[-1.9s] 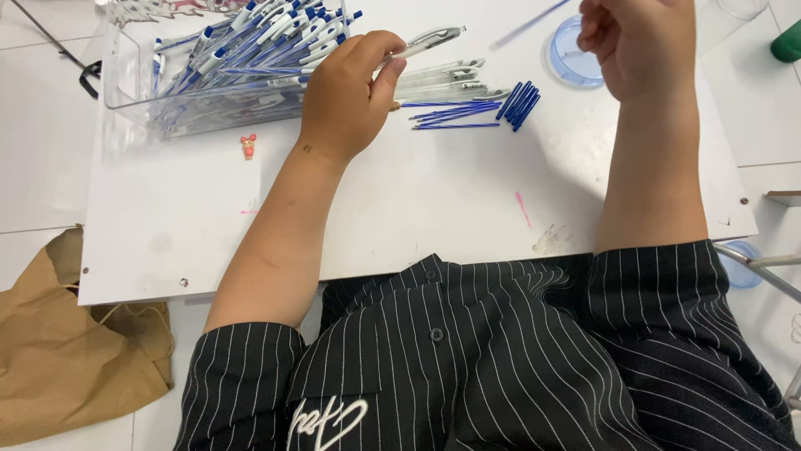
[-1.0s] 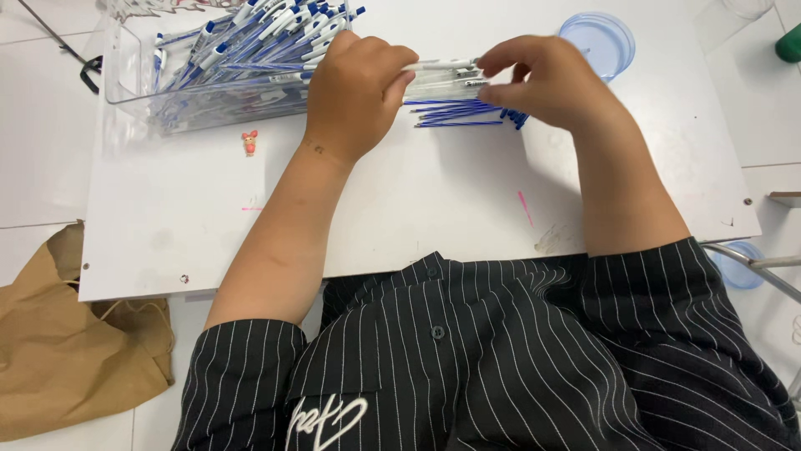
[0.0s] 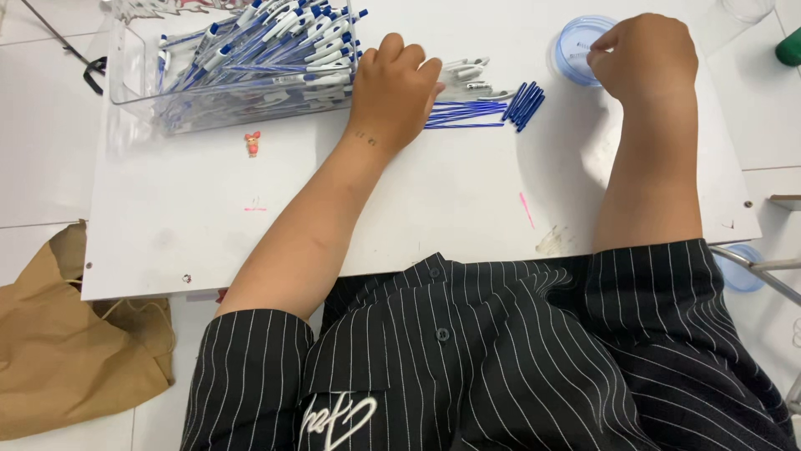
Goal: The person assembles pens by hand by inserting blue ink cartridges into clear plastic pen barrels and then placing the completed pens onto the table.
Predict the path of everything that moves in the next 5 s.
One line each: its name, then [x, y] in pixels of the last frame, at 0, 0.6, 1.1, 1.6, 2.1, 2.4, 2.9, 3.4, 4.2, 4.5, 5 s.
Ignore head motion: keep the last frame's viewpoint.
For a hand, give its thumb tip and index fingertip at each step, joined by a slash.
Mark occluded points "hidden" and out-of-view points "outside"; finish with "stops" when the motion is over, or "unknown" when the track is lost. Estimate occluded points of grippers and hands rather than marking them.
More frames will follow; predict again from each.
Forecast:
dark blue pen plunger: hidden hidden hidden hidden hidden hidden hidden [483, 61] [530, 94] hidden hidden
left hand: [438, 82]/[423, 82] [284, 18]/[276, 29] [316, 10]/[311, 3] [429, 74]/[422, 75] [409, 76]/[412, 78] [407, 82]/[407, 86] [413, 83]/[410, 91] [418, 80]/[417, 85] [406, 78]/[405, 89] [414, 81]/[416, 78] [375, 65]/[400, 86]
right hand: [601, 55]/[594, 50] [577, 43]/[594, 25] [550, 20]/[554, 1] [476, 73]/[467, 67] [489, 61]/[481, 59] [485, 67]/[479, 70] [489, 65]/[477, 77] [497, 54]/[500, 77] [550, 84]/[536, 89] [494, 84]/[483, 59] [467, 94]/[469, 96]

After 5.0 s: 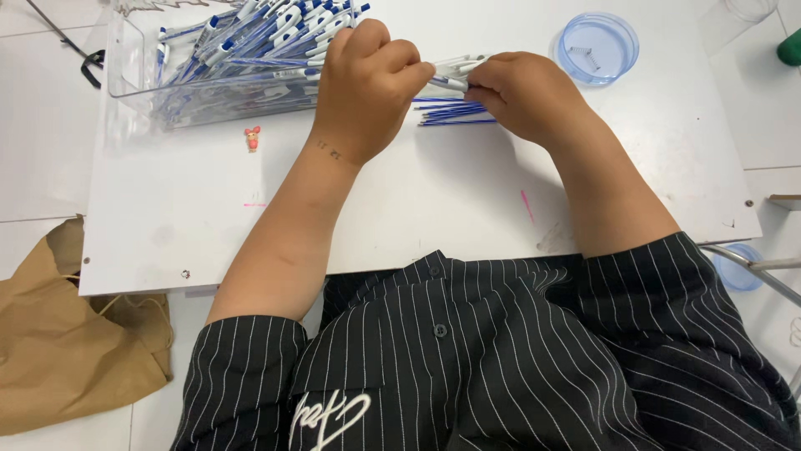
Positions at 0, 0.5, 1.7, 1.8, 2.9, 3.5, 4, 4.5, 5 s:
clear pen barrel with white clip: [437, 80] [412, 46] [426, 59] [440, 61] [451, 94] [437, 101] [437, 101] hidden hidden
left hand: [382, 60]/[407, 82] [400, 53]/[401, 47] [418, 67]/[408, 86] [433, 74]/[427, 94] [410, 87]/[443, 77] [265, 25]/[269, 29] [324, 10]/[328, 5] [417, 82]/[440, 62] [422, 92]/[437, 77]
right hand: [473, 91]/[475, 93] [555, 37]/[545, 28] [483, 96]/[474, 76] [471, 94]/[472, 78] [607, 39]/[599, 42] [596, 31]/[600, 41] outside [492, 50]/[486, 44] [493, 63]/[487, 69]

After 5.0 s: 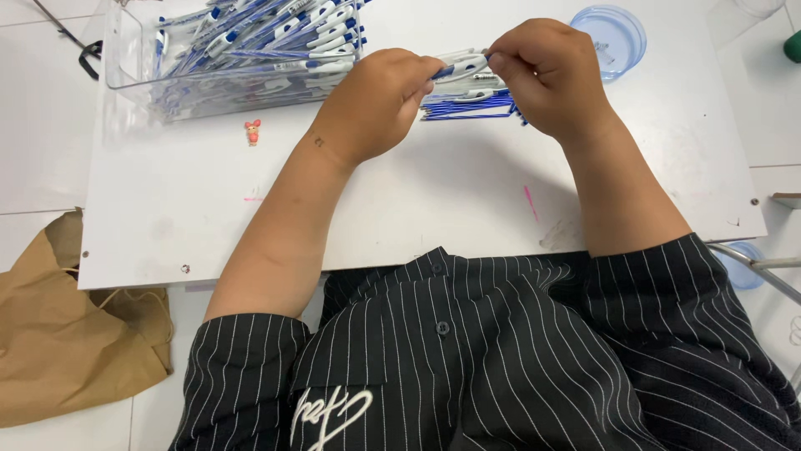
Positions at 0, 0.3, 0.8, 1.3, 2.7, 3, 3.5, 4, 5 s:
clear pen barrel with white clip: [444, 71] [441, 63] [414, 50] [430, 58] [406, 32] [394, 9] [435, 64] [445, 63] [454, 59]
thin blue ink cartridge: hidden hidden hidden hidden [498, 25] [498, 24] [457, 75] [463, 124] [463, 124]
dark blue pen plunger: [490, 50] [491, 53] [536, 79] [535, 86] hidden hidden hidden hidden hidden
left hand: [426, 86]/[442, 70] [419, 75]/[436, 61] [396, 63]/[411, 49] [412, 71]/[429, 57] [391, 35]/[397, 36] [382, 15]/[382, 30] [416, 70]/[415, 78] [429, 70]/[427, 78] [430, 73]/[443, 72]
right hand: [499, 56]/[494, 62] [517, 44]/[509, 61] [552, 60]/[545, 68] [547, 66]/[537, 59] [544, 32]/[535, 26] [546, 34]/[535, 32] [500, 79]/[493, 81] [482, 106]/[477, 85] [616, 20]/[640, 20]

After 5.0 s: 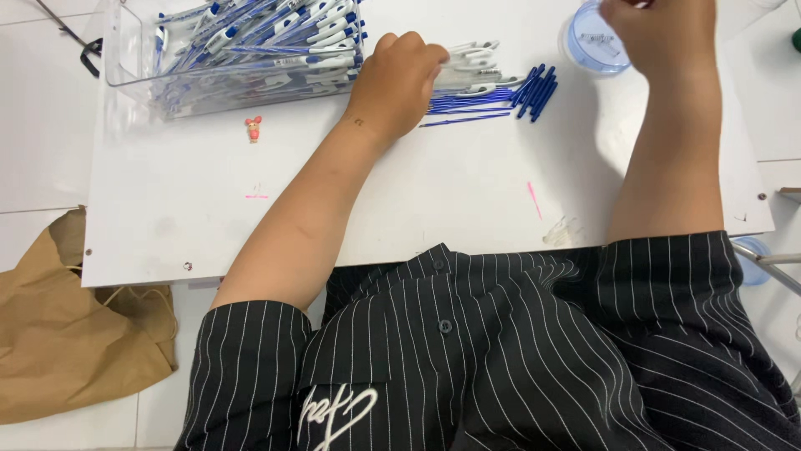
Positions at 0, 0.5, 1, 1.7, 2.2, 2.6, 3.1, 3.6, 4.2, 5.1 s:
dark blue pen plunger: hidden hidden hidden hidden [489, 38] [491, 39] [493, 39] [495, 40] [499, 39] [546, 80]
left hand: [429, 67]/[442, 66] [427, 68]/[455, 58] [286, 7]/[278, 17] [339, 1]/outside [427, 56]/[427, 46] [428, 63]/[421, 60] [421, 53]/[422, 68] [420, 71]/[428, 82] [418, 71]/[422, 79] [405, 65]/[409, 70]
right hand: [619, 11]/[643, 11] [609, 17]/[622, 15] [542, 24]/[546, 18] [515, 23]/[521, 14] [502, 34]/[499, 34] [501, 45]/[497, 47] [494, 42]/[491, 51] [509, 32]/[501, 46] [515, 18]/[533, 53] [563, 67]/[554, 77]

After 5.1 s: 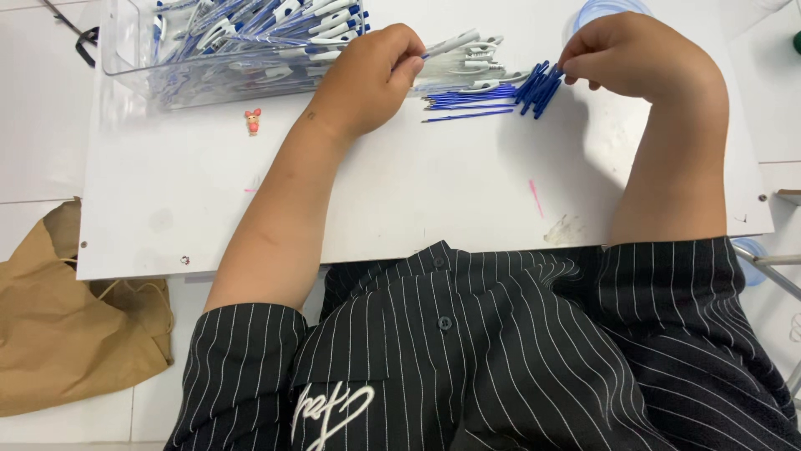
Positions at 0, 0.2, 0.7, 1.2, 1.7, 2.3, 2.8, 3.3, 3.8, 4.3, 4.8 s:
clear pen barrel with white clip: [434, 50] [437, 52] [442, 61] [442, 64] [435, 65] [413, 35] [410, 22] [425, 42] [434, 48] [441, 64] [459, 140]
thin blue ink cartridge: hidden hidden hidden hidden hidden [499, 41] [508, 45] [460, 125] stops
left hand: [412, 63]/[416, 68] [414, 65]/[419, 71] [432, 72]/[439, 61] [431, 72]/[407, 70] [438, 71]/[421, 54] [401, 28]/[388, 41] [392, 16]/[384, 29] [414, 35]/[397, 48] [422, 40]/[407, 52] [432, 58]/[417, 62] [447, 136]/[434, 138]
right hand: [571, 67]/[561, 77] [556, 66]/[547, 72] [492, 65]/[479, 53] [483, 77]/[493, 78] [479, 77]/[477, 67] [539, 58]/[530, 51] [541, 74]/[534, 75] [500, 128]/[497, 122] [492, 61]/[489, 52] [628, 17]/[650, 19] [600, 42]/[604, 44]

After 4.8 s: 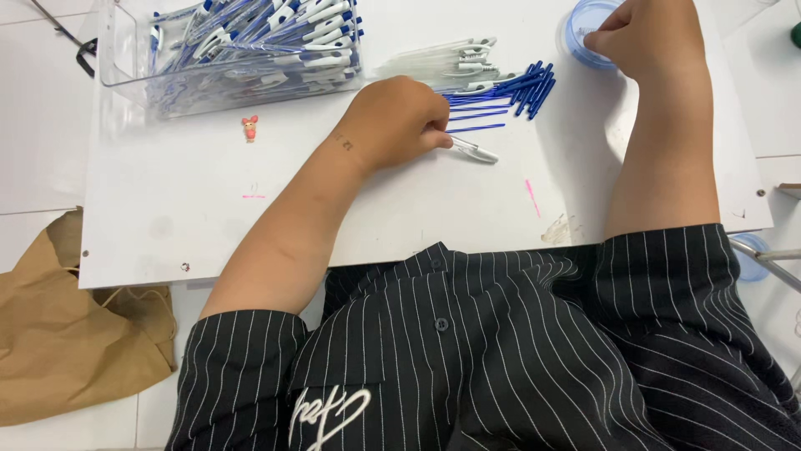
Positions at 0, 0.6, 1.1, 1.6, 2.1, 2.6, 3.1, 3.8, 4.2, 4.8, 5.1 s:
clear pen barrel with white clip: [456, 143] [438, 140] stops
clear pen barrel with white clip: hidden hidden hidden [323, 24] [433, 56] [436, 66] [420, 51] [414, 55] [419, 55] [424, 62] [417, 58]
thin blue ink cartridge: hidden hidden hidden hidden hidden hidden hidden [469, 40] [471, 41] [476, 51] [501, 37]
dark blue pen plunger: hidden hidden hidden [369, 17] [488, 38] [493, 33] [497, 28] [548, 33] [535, 79] hidden hidden
left hand: [444, 139]/[431, 141] [305, 0]/[296, 21] [298, 15]/[292, 30] [327, 9]/[325, 14] [419, 69]/[423, 68] [419, 77]/[419, 73] [405, 66]/[404, 61] [399, 69]/[401, 61] [404, 70]/[405, 63] [408, 76]/[412, 72] [402, 73]/[404, 68]
right hand: [595, 42]/[599, 44] [603, 13]/[608, 22] [593, 20]/[589, 25] unknown

